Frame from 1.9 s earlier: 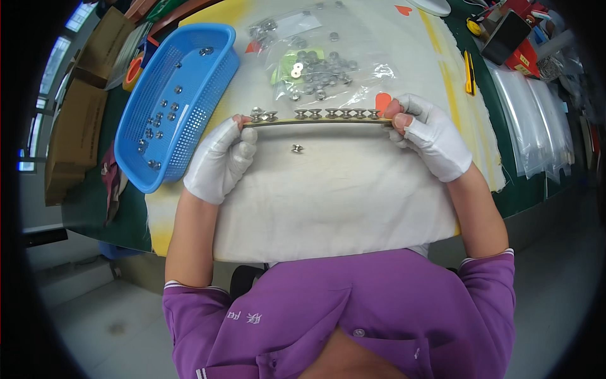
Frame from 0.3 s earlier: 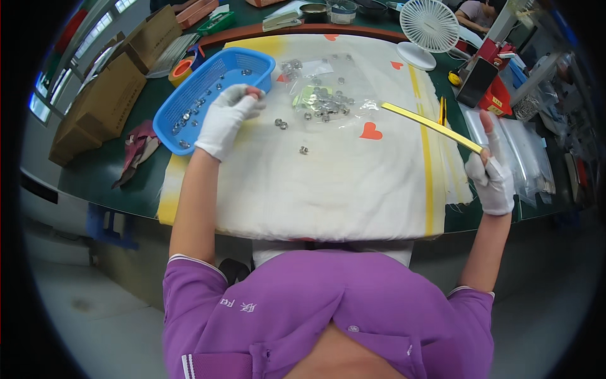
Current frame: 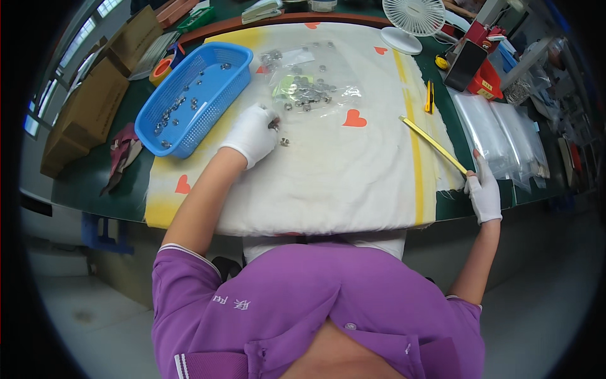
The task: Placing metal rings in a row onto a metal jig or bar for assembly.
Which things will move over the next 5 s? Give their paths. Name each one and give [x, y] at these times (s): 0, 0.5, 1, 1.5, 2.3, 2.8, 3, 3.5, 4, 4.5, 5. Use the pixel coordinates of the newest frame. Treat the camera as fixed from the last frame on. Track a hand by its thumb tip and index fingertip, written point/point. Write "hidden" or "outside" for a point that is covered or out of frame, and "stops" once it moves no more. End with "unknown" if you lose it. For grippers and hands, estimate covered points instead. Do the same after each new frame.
left hand: [268, 130]/[271, 120] [306, 129]/[295, 102] [318, 150]/[309, 113] [311, 151]/[310, 131] [304, 147]/[308, 134] [292, 148]/[295, 134] [294, 152]/[295, 141] [293, 149]/[290, 143] [298, 157]/[296, 150] [301, 162]/[298, 149] [274, 153]/[275, 138]
right hand: [468, 172]/[473, 150] [334, 108]/[320, 94] [339, 135]/[311, 108] [338, 152]/[327, 127] [328, 151]/[327, 138] [318, 154]/[318, 141] [326, 153]/[324, 143] [315, 154]/[316, 148] [334, 151]/[323, 148] [336, 126]/[315, 127] [310, 143]/[299, 136]

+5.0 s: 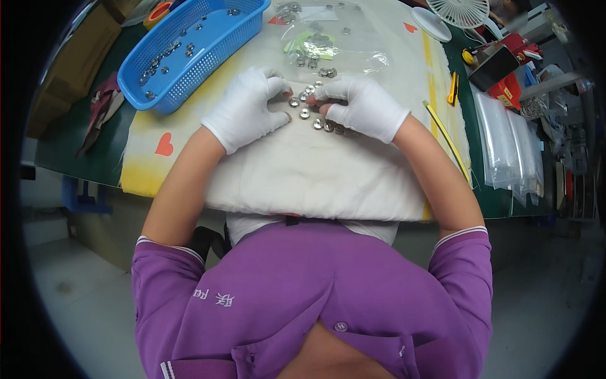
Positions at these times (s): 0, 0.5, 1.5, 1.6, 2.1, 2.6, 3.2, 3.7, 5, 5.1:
long yellow metal bar: [449, 140] [449, 140] [449, 140] [449, 140] [449, 140] [449, 140] [449, 140] [449, 140] [449, 130] [458, 125]
silver metal ring: hidden hidden [306, 106] [306, 106] [305, 102] [303, 123] [319, 121] stops
silver metal ring: hidden hidden hidden hidden hidden hidden [346, 91] [372, 130] [370, 135] [370, 135]
left hand: [278, 115]/[283, 98] [281, 109]/[282, 98] [282, 111]/[286, 100] [286, 109]/[289, 100] [282, 111]/[284, 99] [286, 123]/[286, 115] [281, 125]/[287, 113] [277, 126]/[281, 114] [265, 77]/[270, 77] [266, 72]/[271, 71]
right hand: [323, 110]/[311, 101] [305, 116]/[304, 105] [312, 95]/[309, 89] [313, 92]/[310, 86] [314, 99]/[309, 94] [321, 112]/[306, 113] [371, 78]/[365, 75] [378, 135]/[375, 125] [462, 154]/[465, 148] [470, 146]/[473, 141]

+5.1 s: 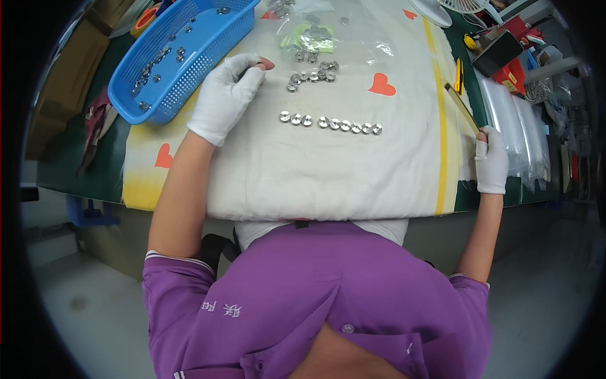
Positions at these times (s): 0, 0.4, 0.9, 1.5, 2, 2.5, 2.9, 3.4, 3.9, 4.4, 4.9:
long yellow metal bar: [465, 112] [331, 111] [336, 114] [339, 111] [343, 108] [342, 110] [333, 110] [325, 105] [318, 103] [323, 104] [331, 104]
left hand: [262, 71]/[267, 69] [293, 109]/[295, 84] [270, 119]/[271, 103] [267, 111]/[266, 104] [287, 121]/[290, 99] [303, 117]/[302, 103] [318, 119]/[317, 106] [303, 118]/[302, 105] [289, 117]/[290, 104] [281, 122]/[283, 104] [279, 122]/[280, 106]
right hand: [479, 133]/[481, 129] [369, 128]/[366, 118] [388, 139]/[391, 123] [389, 134]/[386, 122] [378, 134]/[381, 123] [363, 132]/[363, 112] [334, 119]/[342, 109] [333, 122]/[344, 114] [335, 129]/[339, 110] [343, 135]/[344, 115] [356, 134]/[358, 116]

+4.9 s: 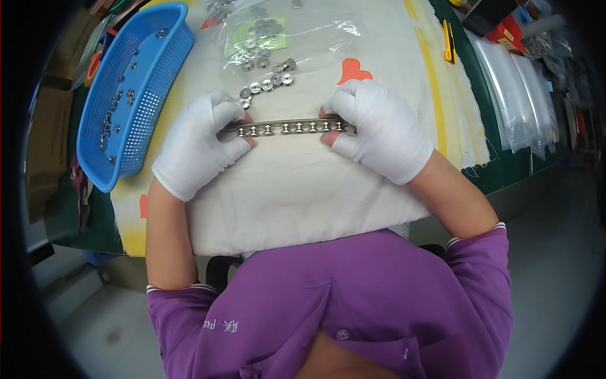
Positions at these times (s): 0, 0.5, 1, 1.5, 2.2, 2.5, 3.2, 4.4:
long yellow metal bar: [288, 122] [297, 123] stops
left hand: [245, 142]/[241, 124] [232, 145]/[232, 126] [230, 146]/[229, 128] [231, 146]/[230, 130] [232, 150]/[232, 129] [221, 146]/[226, 128] [215, 138]/[217, 129] [225, 136]/[224, 127]
right hand: [335, 136]/[333, 115] [346, 141]/[346, 116] [351, 133]/[348, 111] [342, 120]/[342, 117] [442, 38]/[442, 37] [448, 43]/[448, 29] [373, 129]/[365, 116] [377, 126]/[377, 116]

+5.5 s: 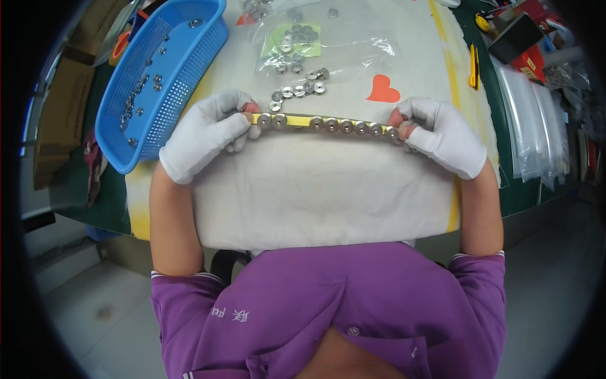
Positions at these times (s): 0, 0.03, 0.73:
long yellow metal bar: [325, 123] [325, 122] [334, 109]
silver metal ring: [264, 121] [264, 119] [268, 98]
silver metal ring: [279, 121] [279, 119] [283, 98]
silver metal ring: [317, 123] [318, 122] [323, 101]
silver metal ring: [332, 125] [333, 124] [339, 103]
silver metal ring: [347, 126] [348, 125] [355, 105]
silver metal ring: [362, 128] [363, 126] [372, 107]
silver metal ring: [376, 129] [376, 127] [386, 109]
silver metal ring: [393, 134] [393, 131] [402, 114]
left hand: [245, 120]/[254, 117] [245, 117]/[257, 115] [243, 102]/[256, 96]
right hand: [400, 131]/[393, 127] [400, 129]/[391, 125] [412, 109]/[386, 103]

